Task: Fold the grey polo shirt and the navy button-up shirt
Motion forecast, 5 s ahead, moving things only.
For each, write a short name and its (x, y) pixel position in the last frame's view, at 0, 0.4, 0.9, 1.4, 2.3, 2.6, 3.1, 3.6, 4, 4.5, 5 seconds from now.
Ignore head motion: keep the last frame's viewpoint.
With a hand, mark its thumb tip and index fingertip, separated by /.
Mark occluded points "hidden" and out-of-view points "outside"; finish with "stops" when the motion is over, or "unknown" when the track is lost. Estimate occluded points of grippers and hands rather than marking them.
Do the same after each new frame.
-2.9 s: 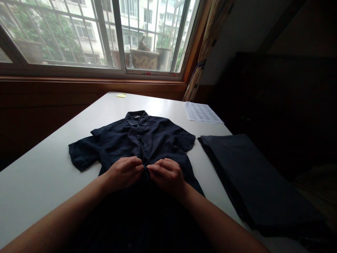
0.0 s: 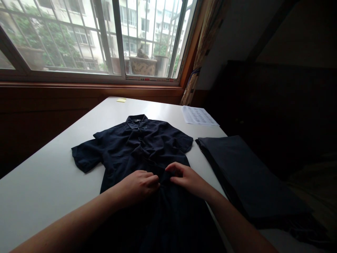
right hand: (172, 180)/(166, 171) (167, 180)/(164, 175) (165, 183)/(162, 179) (168, 180)/(168, 183) (164, 185)/(165, 187) (164, 187)/(164, 189) (164, 186)/(164, 189) (164, 182)/(164, 190) (164, 185)/(162, 184) (165, 187)/(161, 187) (165, 187)/(159, 185)

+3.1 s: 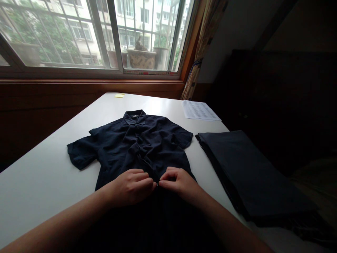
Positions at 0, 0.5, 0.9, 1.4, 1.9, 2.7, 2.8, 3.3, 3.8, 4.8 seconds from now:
navy button-up shirt: (146, 171) (146, 171) (146, 171) (146, 171) (146, 172) (146, 172) (145, 172) (145, 173) (145, 172) (142, 165)
left hand: (152, 186)/(146, 191) (152, 184)/(146, 190) (153, 184)/(147, 189) (153, 182)/(155, 180) stops
right hand: (160, 183)/(161, 186) (160, 179)/(160, 187) (160, 183)/(158, 181) (161, 185)/(158, 184) (161, 184)/(155, 182) (160, 181)/(156, 181) (160, 182)/(155, 181) (160, 185)/(155, 183) (159, 181)/(156, 181) (174, 169)/(176, 171)

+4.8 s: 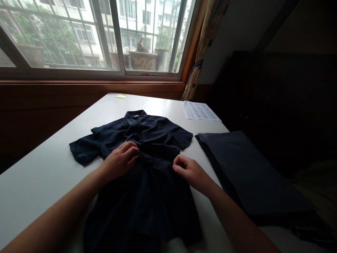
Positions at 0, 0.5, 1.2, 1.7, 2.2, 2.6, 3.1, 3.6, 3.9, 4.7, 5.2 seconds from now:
left hand: (136, 157)/(140, 156) (134, 193)/(148, 192) (155, 208)/(161, 204) (159, 207)/(165, 200) (155, 200)/(161, 193) (148, 183)/(153, 186) (158, 189)/(162, 185) (157, 184)/(159, 185) (157, 183)/(154, 186) (156, 180)/(151, 185) (155, 181)/(158, 178)
right hand: (174, 167)/(176, 170) (181, 158)/(180, 158) (180, 158)/(178, 158) (172, 165)/(169, 159) (170, 165)/(170, 163) (176, 163)/(174, 163) (177, 169)/(175, 168) (174, 168)/(172, 169) (170, 171)/(169, 172) (162, 176)/(162, 181) (163, 177)/(160, 181)

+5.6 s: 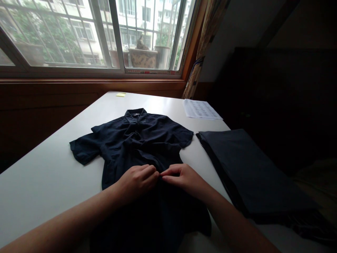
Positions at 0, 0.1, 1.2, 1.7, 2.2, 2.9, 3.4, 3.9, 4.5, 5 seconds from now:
navy button-up shirt: (147, 165) (147, 165) (147, 165) (147, 165) (147, 166) (143, 170) (139, 174) (131, 181) (134, 176) (133, 172)
left hand: (156, 180)/(157, 179) (155, 180)/(155, 181) (154, 184)/(155, 184) (151, 184)/(154, 183) (149, 184)/(153, 183) (119, 198)/(118, 183) (61, 230)/(67, 199) (45, 200)/(59, 187) (61, 146)/(63, 137) (75, 135)/(77, 129)
right hand: (163, 179)/(160, 177) (163, 178)/(160, 177) (165, 181)/(157, 178) (164, 183)/(157, 180) (164, 182)/(158, 180) (183, 228)/(178, 205) (240, 243)/(220, 226) (193, 191)/(186, 187) (177, 143)/(177, 138) (187, 149)/(185, 145)

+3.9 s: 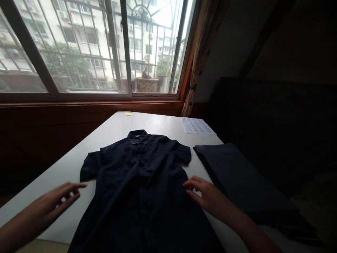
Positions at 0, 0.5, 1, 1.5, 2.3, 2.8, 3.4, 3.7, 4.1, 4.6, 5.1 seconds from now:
navy button-up shirt: (141, 184) (141, 184) (140, 180) (141, 176) (143, 167) (144, 170) (143, 170) (141, 173) (141, 173) (142, 173) (145, 164)
left hand: (75, 197)/(82, 190) (83, 157)/(83, 149) (95, 147)/(95, 142) (114, 137)/(114, 138) (133, 148)/(135, 142) (95, 150)/(92, 146) (90, 142)/(88, 137) (119, 161)/(123, 152) (125, 168)/(128, 158) (125, 149)/(125, 143) (127, 138)/(127, 134)
right hand: (190, 191)/(184, 189) (177, 155)/(177, 151) (186, 160)/(184, 157) (175, 141)/(178, 143) (157, 153)/(157, 145) (176, 160)/(175, 153) (179, 176)/(178, 167) (156, 187)/(156, 170) (155, 232)/(148, 202) (165, 156)/(166, 150) (164, 146)/(166, 141)

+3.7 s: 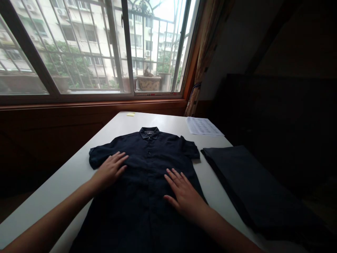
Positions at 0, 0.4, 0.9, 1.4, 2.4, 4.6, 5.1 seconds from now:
navy button-up shirt: (147, 179) (147, 179) (148, 179) (151, 169) (155, 179) (149, 198) (148, 199)
left hand: (124, 168)/(128, 157) (130, 175)/(134, 163) (130, 153)/(130, 147) (131, 141)/(131, 136) (104, 234)/(114, 209) unknown
right hand: (165, 198)/(164, 177) (168, 251)/(157, 215) (172, 161)/(172, 154) (170, 149)/(172, 144) outside/(197, 244) (224, 241)/(221, 245) (199, 162)/(200, 157)

